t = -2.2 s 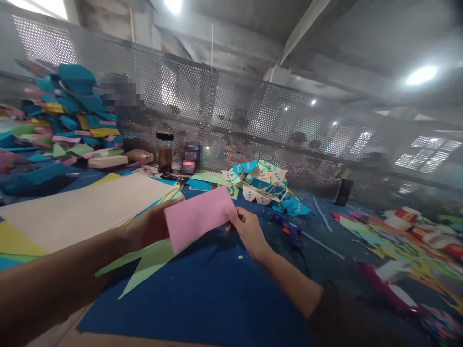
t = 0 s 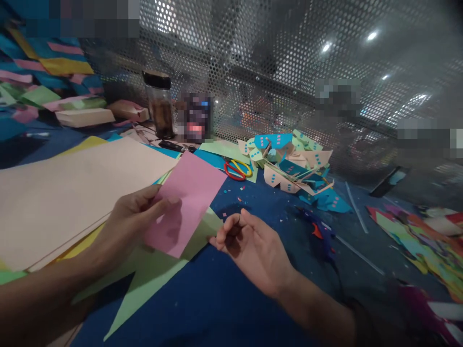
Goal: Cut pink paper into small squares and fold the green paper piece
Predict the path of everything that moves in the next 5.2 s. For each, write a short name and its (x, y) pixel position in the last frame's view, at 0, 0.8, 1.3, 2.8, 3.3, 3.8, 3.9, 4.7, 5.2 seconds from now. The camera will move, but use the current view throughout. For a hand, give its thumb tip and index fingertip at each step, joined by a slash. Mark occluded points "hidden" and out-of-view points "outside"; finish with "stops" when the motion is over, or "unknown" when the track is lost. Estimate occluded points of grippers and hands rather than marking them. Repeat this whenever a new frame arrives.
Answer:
pink paper sheet: (184, 204) (180, 190) (174, 184) (183, 194) (197, 204) (195, 206) (195, 207) (204, 238) (215, 220)
red and yellow scissors: (234, 168) (234, 168) (234, 168) (234, 168) (229, 168) (235, 174) (238, 176) (271, 208) (293, 221)
left hand: (180, 200)/(175, 205) (173, 190)/(170, 190) (169, 185)/(167, 187) (183, 192)/(177, 199) (199, 195)/(186, 206) (200, 193)/(183, 204) (200, 193)/(182, 205) (215, 226)/(199, 225) (236, 199)/(231, 200)
right hand: (241, 208)/(230, 228) (240, 201)/(231, 229) (227, 209)/(220, 205) (242, 183)/(239, 182) (239, 171)/(238, 168) (238, 182)/(243, 187) (239, 183)/(244, 190) (247, 215)/(250, 227) (274, 231)/(269, 224)

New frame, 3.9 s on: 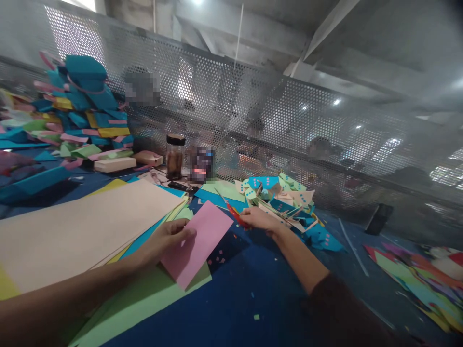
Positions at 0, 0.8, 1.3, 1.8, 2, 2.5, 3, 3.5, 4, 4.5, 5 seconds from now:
pink paper sheet: (197, 243) (203, 275) (213, 257) (209, 253) (209, 255) stops
red and yellow scissors: (236, 214) (266, 245) (288, 258) (275, 270) (273, 271) (273, 274) (272, 275) stops
left hand: (202, 230)/(185, 241) (214, 261)/(199, 262) (233, 236)/(229, 237) (228, 228)/(225, 235) (227, 233)/(225, 235) (228, 232)/(226, 233) (230, 233)/(225, 235) (230, 236)/(226, 236) stops
right hand: (237, 220)/(242, 227) (243, 251)/(246, 265) (269, 270)/(265, 264) (274, 287)/(272, 282) (274, 285)/(272, 281) (272, 285)/(272, 286) (271, 289)/(274, 294) (269, 290)/(274, 296) (270, 292)/(275, 297) (273, 293)/(277, 298) (275, 296)/(280, 301)

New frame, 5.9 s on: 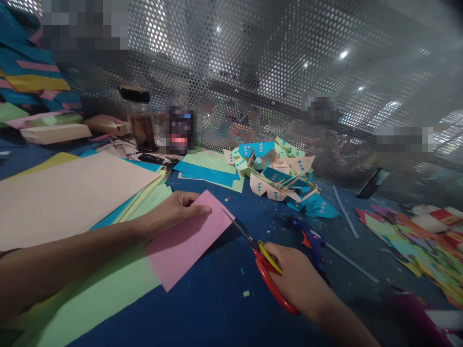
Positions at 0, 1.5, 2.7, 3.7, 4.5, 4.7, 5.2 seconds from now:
pink paper sheet: (188, 240) (187, 250) (187, 259) stops
left hand: (215, 210)/(212, 217) (216, 213)/(211, 221) (220, 219)/(219, 226) (218, 219)/(217, 227) (218, 218)/(209, 228) (218, 217)/(207, 228) (220, 219)/(217, 229)
right hand: (266, 268)/(268, 271) (259, 265)/(263, 267) (255, 269)/(263, 271) (255, 266)/(265, 274) (258, 266)/(266, 274) (258, 266)/(266, 276) (253, 271)/(264, 275)

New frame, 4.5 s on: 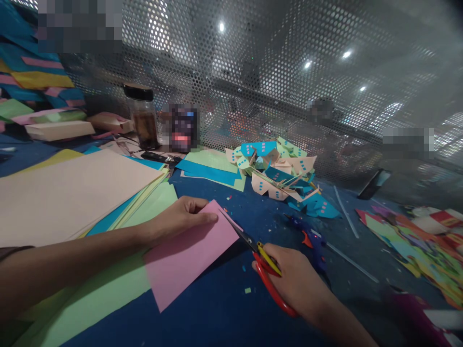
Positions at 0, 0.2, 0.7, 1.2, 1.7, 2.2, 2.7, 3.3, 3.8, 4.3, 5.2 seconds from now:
pink paper sheet: (190, 254) (189, 255) (189, 258) (191, 266) (191, 266) (189, 268) (189, 271) (156, 275) (161, 273) (159, 286) (159, 286)
red and yellow scissors: (260, 254) (260, 255) (259, 257) (256, 258) (256, 259) (255, 258) (255, 260) (262, 244) (260, 241) (264, 243) (276, 235)
left hand: (220, 216)/(211, 226) (220, 215)/(209, 226) (222, 217)/(219, 227) (224, 224)/(218, 233) (224, 224)/(219, 234) (225, 226)/(214, 236) (224, 228)/(211, 239) (204, 254)/(180, 245) (207, 247)/(189, 247) (213, 227)/(207, 233) (215, 244)/(223, 237)
right hand: (258, 264)/(266, 272) (259, 264)/(267, 274) (254, 269)/(265, 273) (252, 271)/(261, 271) (251, 267)/(261, 275) (252, 267)/(260, 272) (252, 267)/(260, 274) (258, 252)/(272, 262) (262, 248)/(266, 253) (257, 250)/(264, 256) (267, 234)/(262, 242)

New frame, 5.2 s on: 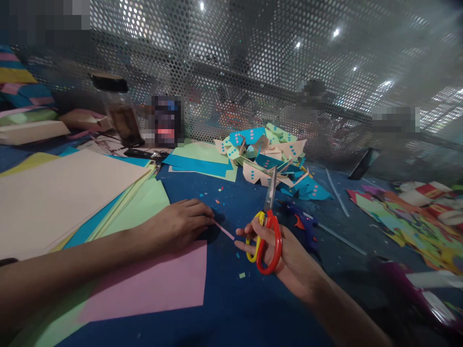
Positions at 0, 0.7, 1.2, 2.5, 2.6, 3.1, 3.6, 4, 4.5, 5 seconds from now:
red and yellow scissors: (266, 222) (267, 220) (268, 221) (269, 215) (268, 215) (270, 214) (263, 228) (260, 231) (261, 231) (257, 235)
thin pink paper strip: (224, 230) (225, 233) (225, 233) (225, 229) (224, 230) (217, 210) (205, 206) (208, 219) (210, 218) (206, 213)
left hand: (209, 236)/(217, 228) (210, 233)/(217, 228) (212, 230)/(214, 228) (213, 230)/(218, 224) (215, 231)/(220, 223) (214, 212)/(217, 216) (218, 210)/(213, 216) (219, 221)/(219, 225) (220, 221)/(217, 224) (217, 214)/(213, 221)
right hand: (257, 221)/(254, 230) (261, 218)/(258, 227) (260, 218)/(257, 229) (264, 210)/(260, 218) (262, 209)/(259, 219) (263, 212)/(259, 224) (244, 231)/(251, 240) (240, 239)/(254, 242) (243, 236)/(255, 241) (242, 241)/(260, 242)

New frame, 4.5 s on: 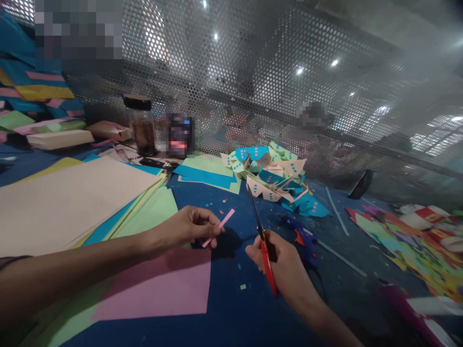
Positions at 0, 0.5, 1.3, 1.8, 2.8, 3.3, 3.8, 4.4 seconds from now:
red and yellow scissors: (263, 244) (259, 248) (256, 251) stops
thin pink paper strip: (220, 226) (218, 221) (208, 222) (208, 222) (213, 222) stops
left hand: (225, 231)/(222, 234) (223, 223)/(218, 230) (220, 218)/(219, 223) (222, 216)/(219, 225) (222, 221)/(222, 225) stops
right hand: (246, 247)/(257, 254) (245, 252)/(261, 255) (242, 260)/(258, 260) (240, 263)/(258, 262) (240, 262)/(257, 264) (241, 260)/(258, 266) stops

